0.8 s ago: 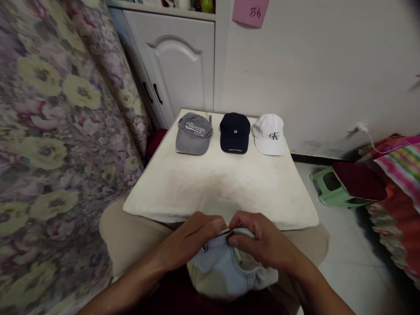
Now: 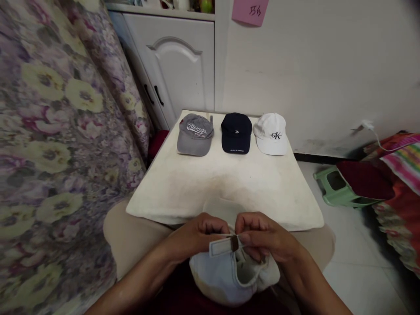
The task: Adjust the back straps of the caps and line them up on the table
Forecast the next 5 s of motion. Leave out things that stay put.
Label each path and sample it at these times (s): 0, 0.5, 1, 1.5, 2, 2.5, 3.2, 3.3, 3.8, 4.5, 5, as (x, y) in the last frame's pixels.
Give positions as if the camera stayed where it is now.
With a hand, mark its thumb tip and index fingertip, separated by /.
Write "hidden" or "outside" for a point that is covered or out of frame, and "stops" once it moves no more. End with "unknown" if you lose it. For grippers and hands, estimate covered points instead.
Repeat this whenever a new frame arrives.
light blue denim cap: (230, 261) (229, 262) (229, 261) (232, 259) (234, 258) (236, 258) (237, 260) (236, 260) (235, 256) (236, 214) (235, 233)
left hand: (235, 239)/(222, 250) (233, 240)/(220, 250) (236, 241)/(218, 249) (231, 231)/(223, 253) (230, 222)/(230, 254) (235, 224)/(227, 257) (232, 243)/(223, 251) (232, 243)/(225, 251) (232, 245)/(228, 249) (235, 200)/(228, 201) (245, 234)/(239, 222)
right hand: (239, 240)/(243, 242) (243, 240)/(243, 244) (237, 247)/(240, 245) (234, 249)/(240, 247) (239, 248)/(239, 248) (241, 247)/(244, 247) (269, 248)/(264, 251) (266, 244)/(262, 248) (270, 259)/(249, 231) (275, 200)/(265, 186) (245, 234)/(240, 224)

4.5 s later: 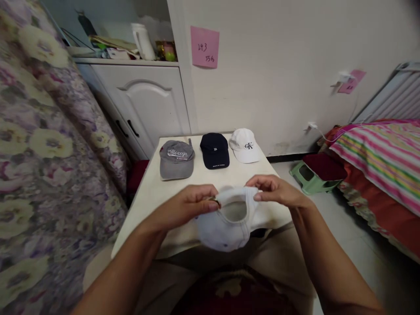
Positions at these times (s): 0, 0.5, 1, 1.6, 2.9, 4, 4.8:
light blue denim cap: (226, 220) (231, 240) (235, 243) (237, 243) (229, 245) (228, 245) (232, 245)
left hand: (222, 207)/(218, 211) (239, 237)/(232, 230) (233, 242)/(234, 239) (227, 247)/(231, 236) (218, 231)/(226, 234) (233, 253)/(232, 239) (234, 253)/(236, 241)
right hand: (254, 200)/(246, 191) (239, 238)/(235, 231) (239, 249)/(236, 238) (242, 238)/(238, 234) (245, 244)/(240, 232) (238, 242)/(246, 241) (241, 244)/(244, 242)

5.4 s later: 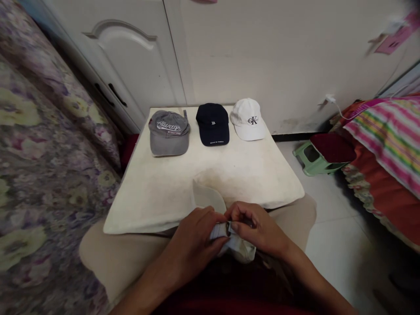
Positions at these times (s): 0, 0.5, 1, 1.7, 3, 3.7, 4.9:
light blue denim cap: (222, 229) (221, 229) (222, 230) (221, 229) (216, 238) (222, 223) hidden
left hand: (223, 237)/(227, 226) (223, 237)/(228, 226) (225, 239)/(227, 228) (222, 239)/(220, 230) (218, 229)/(210, 236) (194, 187)/(201, 184) unknown
right hand: (231, 228)/(240, 230) (234, 230)/(238, 230) (228, 230)/(233, 230) (227, 231)/(229, 230) (254, 229)/(243, 225) (251, 188)/(235, 183) unknown

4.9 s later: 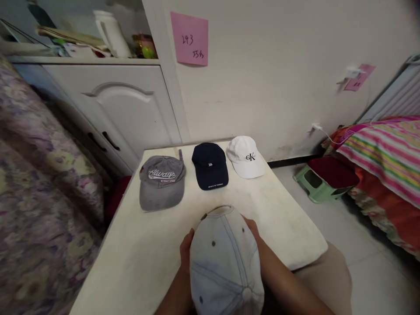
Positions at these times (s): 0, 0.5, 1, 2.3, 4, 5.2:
light blue denim cap: hidden (223, 274) (220, 264) (219, 264) (227, 251) (240, 254)

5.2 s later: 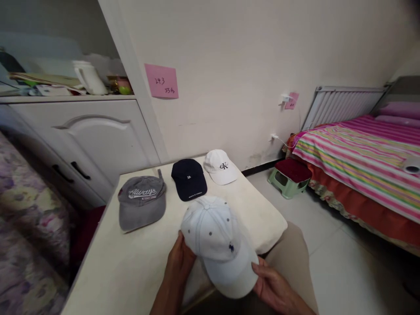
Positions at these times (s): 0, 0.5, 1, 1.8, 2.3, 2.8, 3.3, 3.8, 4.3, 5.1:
light blue denim cap: (219, 245) (243, 195) (246, 197) (246, 201) stops
gray cap with white lettering: (142, 202) (142, 202) (142, 202) (142, 202) (142, 202) (142, 202) (142, 202) (140, 195) (180, 221) (208, 272)
left hand: (190, 232)/(192, 227) (192, 232)/(194, 227) (193, 232)/(194, 228) (193, 233)/(194, 230) (151, 249)/(151, 241) (145, 242)/(146, 233) (144, 237)/(143, 229) (131, 207)/(127, 198) (173, 250)/(170, 235) (175, 271)/(177, 266)
right hand: (254, 266)/(244, 252) (264, 209)/(261, 207) (271, 210)/(270, 207) (272, 221)/(275, 224) (205, 243)/(208, 247) (205, 242)/(208, 248) (206, 242)/(208, 247) (205, 241)/(208, 245) (215, 226)/(206, 232) (223, 235)/(216, 244)

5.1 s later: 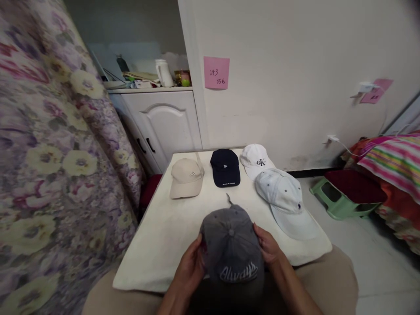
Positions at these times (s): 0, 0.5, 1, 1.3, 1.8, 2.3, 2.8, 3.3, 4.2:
gray cap with white lettering: (232, 251) (229, 254) (234, 250) (238, 288) (239, 294) (237, 293) (237, 297) (237, 293) (238, 290)
left hand: (206, 238)/(208, 234) (193, 230)/(202, 223) (199, 244)/(204, 243) (211, 265)/(216, 266) (219, 271)/(221, 275) (222, 268)/(221, 272) (228, 268)/(230, 277) (229, 264)/(231, 273) (221, 252)/(223, 261)
right hand: (252, 225)/(243, 230) (260, 223)/(255, 224) (274, 232)/(260, 221) (273, 276)/(255, 265) (269, 276)/(261, 270) (246, 261)/(243, 257) (229, 276)/(231, 261) (229, 265)/(232, 259) (254, 229)/(248, 241)

